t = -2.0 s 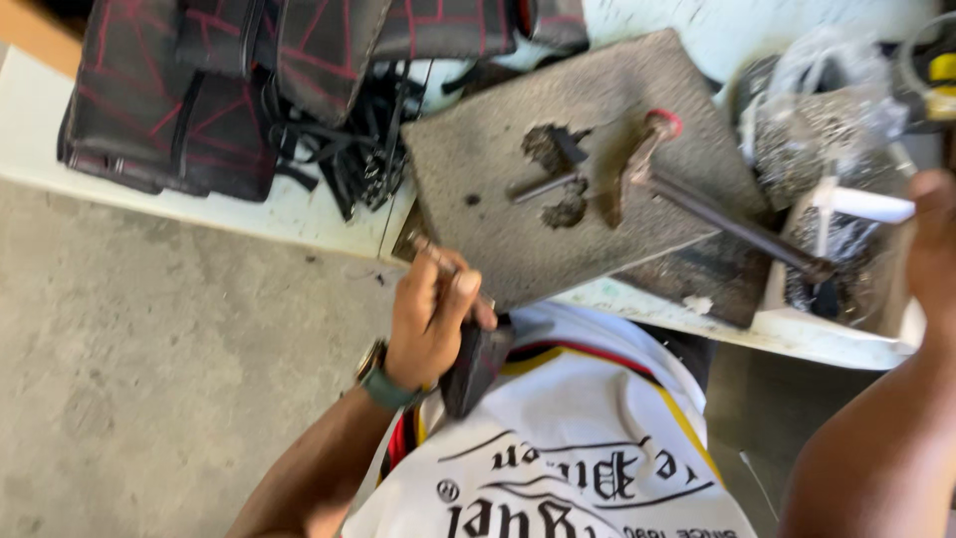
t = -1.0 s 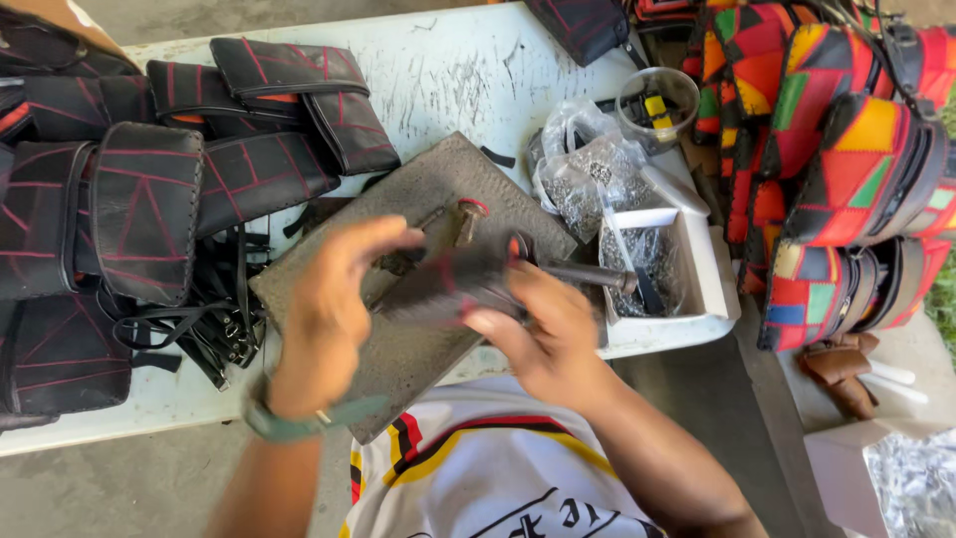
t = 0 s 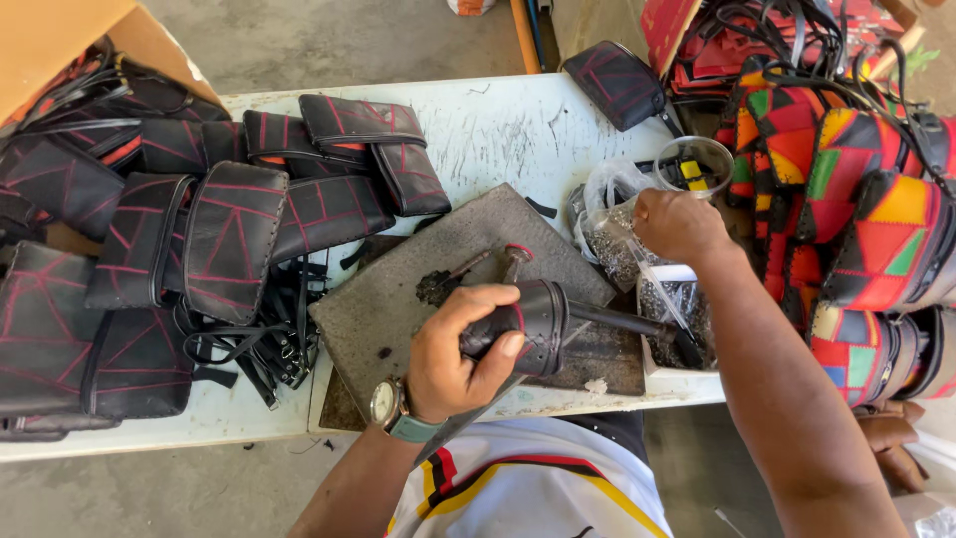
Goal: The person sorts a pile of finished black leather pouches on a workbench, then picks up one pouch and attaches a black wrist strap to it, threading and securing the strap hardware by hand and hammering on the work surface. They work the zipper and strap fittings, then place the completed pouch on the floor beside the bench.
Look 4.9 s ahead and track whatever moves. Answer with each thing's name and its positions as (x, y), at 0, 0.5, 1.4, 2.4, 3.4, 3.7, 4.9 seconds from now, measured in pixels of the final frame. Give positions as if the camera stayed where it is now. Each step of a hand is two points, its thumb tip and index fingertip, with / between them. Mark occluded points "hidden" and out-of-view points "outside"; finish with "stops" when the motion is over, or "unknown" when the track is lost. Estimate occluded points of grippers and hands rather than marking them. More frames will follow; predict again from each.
black leather pouch with red stitching: (517, 326) (527, 280) (572, 290) (504, 272) (502, 295) (507, 295) (493, 282)
left hand: (513, 331)/(493, 296) (511, 274)/(493, 252) (560, 278)/(544, 250) (482, 263)/(469, 237) (491, 288)/(472, 254) (496, 290)/(478, 257) (494, 280)/(475, 263)
right hand: (640, 217)/(646, 213) (621, 250)/(620, 244) (580, 306)/(615, 283) (632, 217)/(642, 216) (521, 293)/(547, 257) (528, 288)/(554, 257) (513, 289)/(533, 263)

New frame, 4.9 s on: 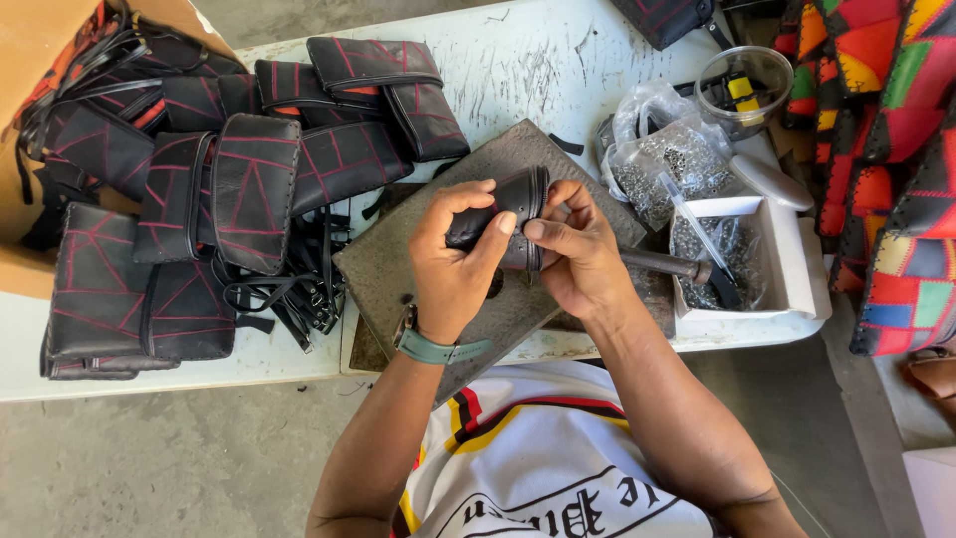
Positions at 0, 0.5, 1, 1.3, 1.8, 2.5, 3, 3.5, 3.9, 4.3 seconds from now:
black leather pouch with red stitching: (505, 217) (506, 225) (467, 168) (456, 164) (456, 164) (456, 164) (456, 164) (456, 164) (456, 164) (458, 144)
black wrist strap: hidden hidden hidden hidden hidden (500, 204) (405, 128) (569, 283) (623, 342) (629, 336)
small black leather tab: (566, 145) (566, 145) (566, 145) (566, 145) (568, 131) (476, 165) (524, 201) (560, 229) (585, 248) (595, 234)
left hand: (509, 216)/(488, 199) (516, 218)/(494, 190) (329, 216)/(306, 199) (264, 265)/(258, 262) (335, 294)/(328, 298) (489, 199)/(472, 161) (446, 221)/(449, 215) (527, 296)/(527, 282) (540, 189)/(524, 200) (518, 201)/(508, 208)
right hand: (533, 227)/(553, 199) (549, 222)/(551, 188) (539, 195)/(527, 147) (591, 125)/(586, 114) (594, 131)/(586, 120) (621, 185)/(607, 184) (595, 161)/(612, 119) (543, 285)/(528, 259) (590, 273)/(596, 235) (600, 261)/(607, 245)

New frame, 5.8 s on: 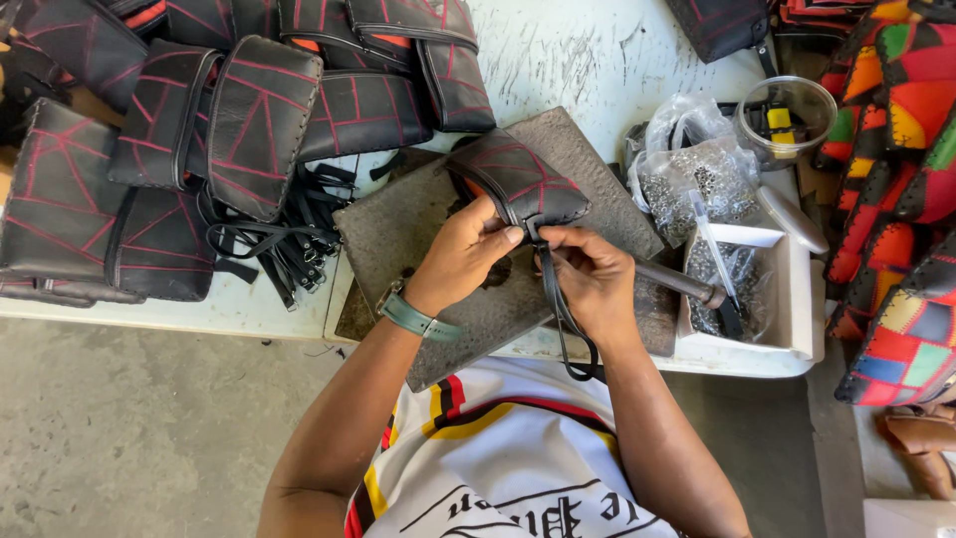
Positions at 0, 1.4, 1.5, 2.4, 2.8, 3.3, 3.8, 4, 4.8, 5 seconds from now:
black leather pouch with red stitching: (518, 182) (550, 189) (544, 188) (530, 195) (531, 199) (537, 204) (548, 203) (547, 204) (543, 200) (551, 203)
black wrist strap: (568, 317) (565, 319) (566, 319) (562, 313) (549, 336) (559, 330) (584, 331) (586, 330) (542, 330) (548, 330)
small black leather tab: (533, 230) (561, 230) (559, 233) (559, 241) (541, 260) (559, 257) (578, 253) (560, 261) (539, 254) (550, 255)
left hand: (518, 233)/(528, 207) (548, 241)/(546, 236) (549, 241)/(553, 233) (549, 243)/(546, 239) (536, 258)/(537, 246) (544, 254)/(545, 247) (541, 251)/(544, 253) (544, 256)/(547, 256) (536, 247)/(535, 246) (543, 251)/(545, 245)
right hand: (551, 258)/(547, 236) (597, 254)/(611, 237) (567, 253)/(582, 239) (570, 258)/(591, 238) (716, 264)/(734, 259) (693, 218)/(710, 202) (584, 267)/(584, 261) (571, 269)/(569, 276) (589, 273)/(584, 270) (689, 257)/(690, 251)

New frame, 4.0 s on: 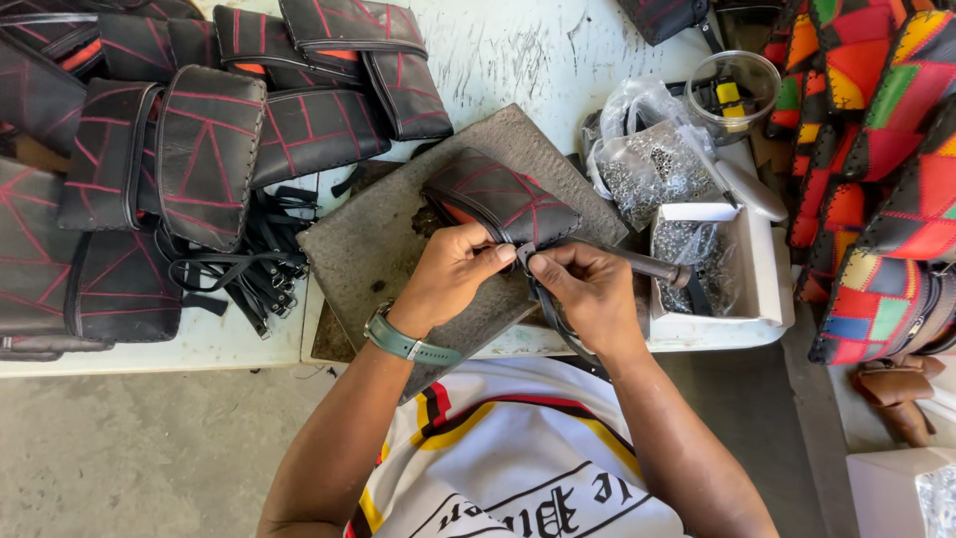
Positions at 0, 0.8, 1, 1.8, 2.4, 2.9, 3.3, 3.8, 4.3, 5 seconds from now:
black leather pouch with red stitching: (500, 202) (487, 199) (495, 201) (506, 209) (508, 209) (510, 198) (519, 209) (505, 213) (498, 200) (515, 213)
black wrist strap: (560, 321) (517, 326) (522, 326) (519, 329) (519, 327) (549, 316) (548, 325) (548, 326) (537, 323) (543, 319)
small black leather tab: (527, 256) (505, 251) (516, 251) (518, 259) (515, 255) (540, 243) (566, 272) (551, 256) (546, 256) (539, 243)
left hand: (511, 253)/(514, 253) (501, 245)/(501, 244) (508, 248)/(510, 242) (519, 261)/(517, 256) (518, 257)/(518, 253) (529, 248)/(534, 243) (530, 248)/(526, 250) (540, 262)/(539, 258) (539, 258)/(525, 261) (530, 244)/(523, 250)
right hand: (539, 262)/(538, 270) (554, 265)/(549, 262) (647, 238)/(648, 232) (593, 234)/(590, 224) (698, 269)/(700, 260) (578, 244)/(586, 222) (581, 271)/(582, 262) (561, 249)/(564, 245) (559, 248)/(561, 247) (707, 260)/(703, 264)

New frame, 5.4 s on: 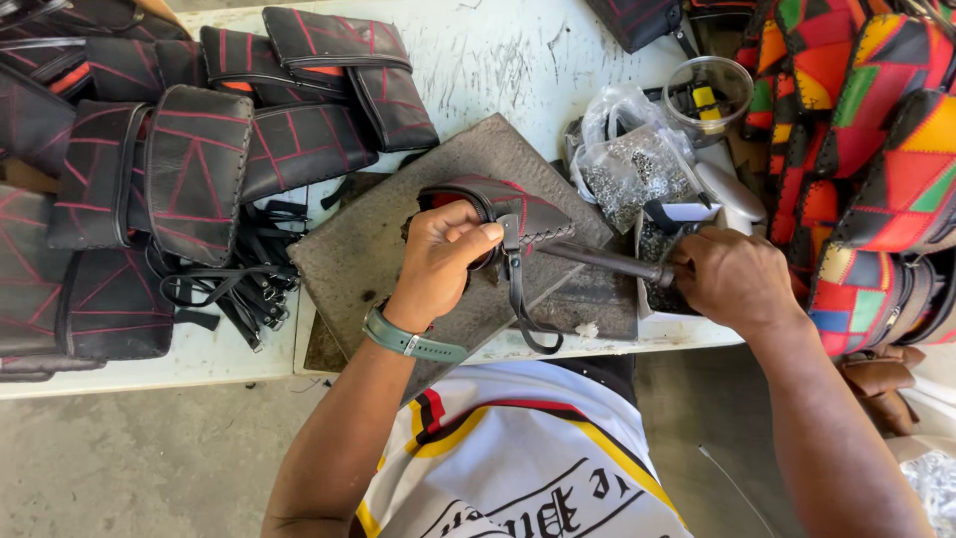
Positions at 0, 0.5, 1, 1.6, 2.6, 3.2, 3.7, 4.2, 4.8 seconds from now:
black leather pouch with red stitching: (497, 217) (496, 211) (494, 198) (519, 208) (515, 212) (502, 243) (524, 247) (518, 214) (500, 216)
black wrist strap: (527, 309) (521, 308) (573, 307) (586, 322) (587, 339) (586, 349) (550, 340) (552, 122) (533, 91)
small black leather tab: (509, 230) (502, 226) (560, 234) (579, 258) (583, 273) (546, 253) (518, 238) (503, 181) (509, 210)
left hand: (494, 232)/(490, 243) (487, 226)/(476, 241) (551, 242)/(542, 246) (570, 265)/(555, 265) (571, 284)/(562, 278) (583, 325)/(574, 320) (503, 247)/(497, 263) (502, 239)/(505, 204) (495, 244)/(493, 236)
right hand: (680, 272)/(686, 260) (687, 257)/(682, 249) (575, 242)/(590, 205) (582, 263)/(631, 240) (584, 287)/(647, 244) (599, 317)/(606, 246) (565, 295)/(550, 265) (565, 169)/(573, 140) (514, 244)/(517, 230)

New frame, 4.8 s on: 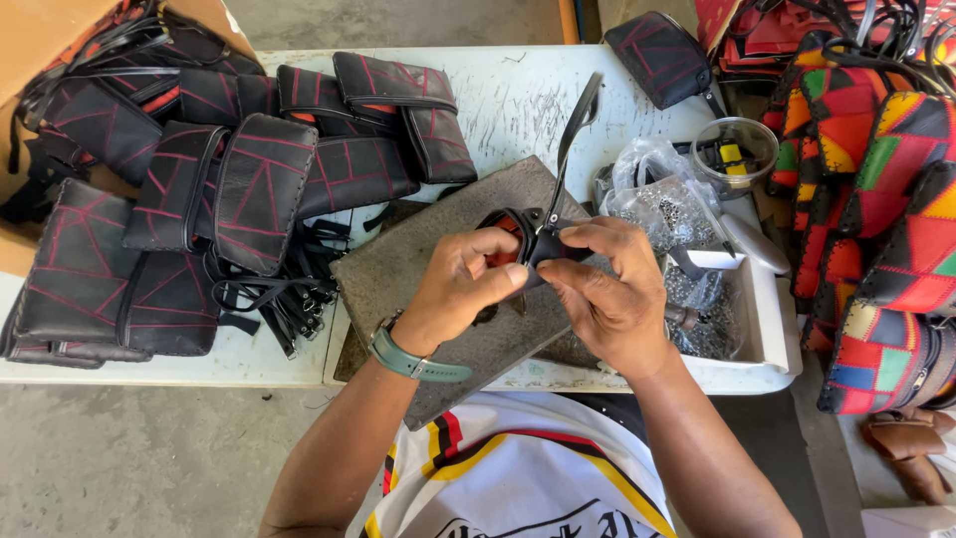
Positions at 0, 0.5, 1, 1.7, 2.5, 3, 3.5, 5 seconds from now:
black leather pouch with red stitching: (535, 251) (514, 248) (491, 254) (507, 250) (522, 247) (539, 250) (549, 244) (533, 436)
black wrist strap: (574, 142) (548, 158) (515, 159) (496, 153) (509, 161) (519, 177) (552, 158) (624, 403)
small black leather tab: (544, 247) (512, 248) (496, 251) (490, 231) (508, 241) (546, 257) (596, 273) (583, 387)
left hand: (527, 277)/(526, 269) (512, 272)/(504, 272) (504, 273)/(483, 279) (496, 253)/(492, 251) (508, 259)/(498, 265) (537, 283)/(532, 275) (577, 299)/(571, 285) (437, 413)/(440, 356)
right hand: (546, 278)/(550, 265) (523, 280)/(532, 266) (513, 285)/(515, 271) (711, 319)/(708, 321) (590, 299)/(593, 288) (556, 280)/(602, 253) (599, 286)/(647, 224) (583, 482)/(611, 426)

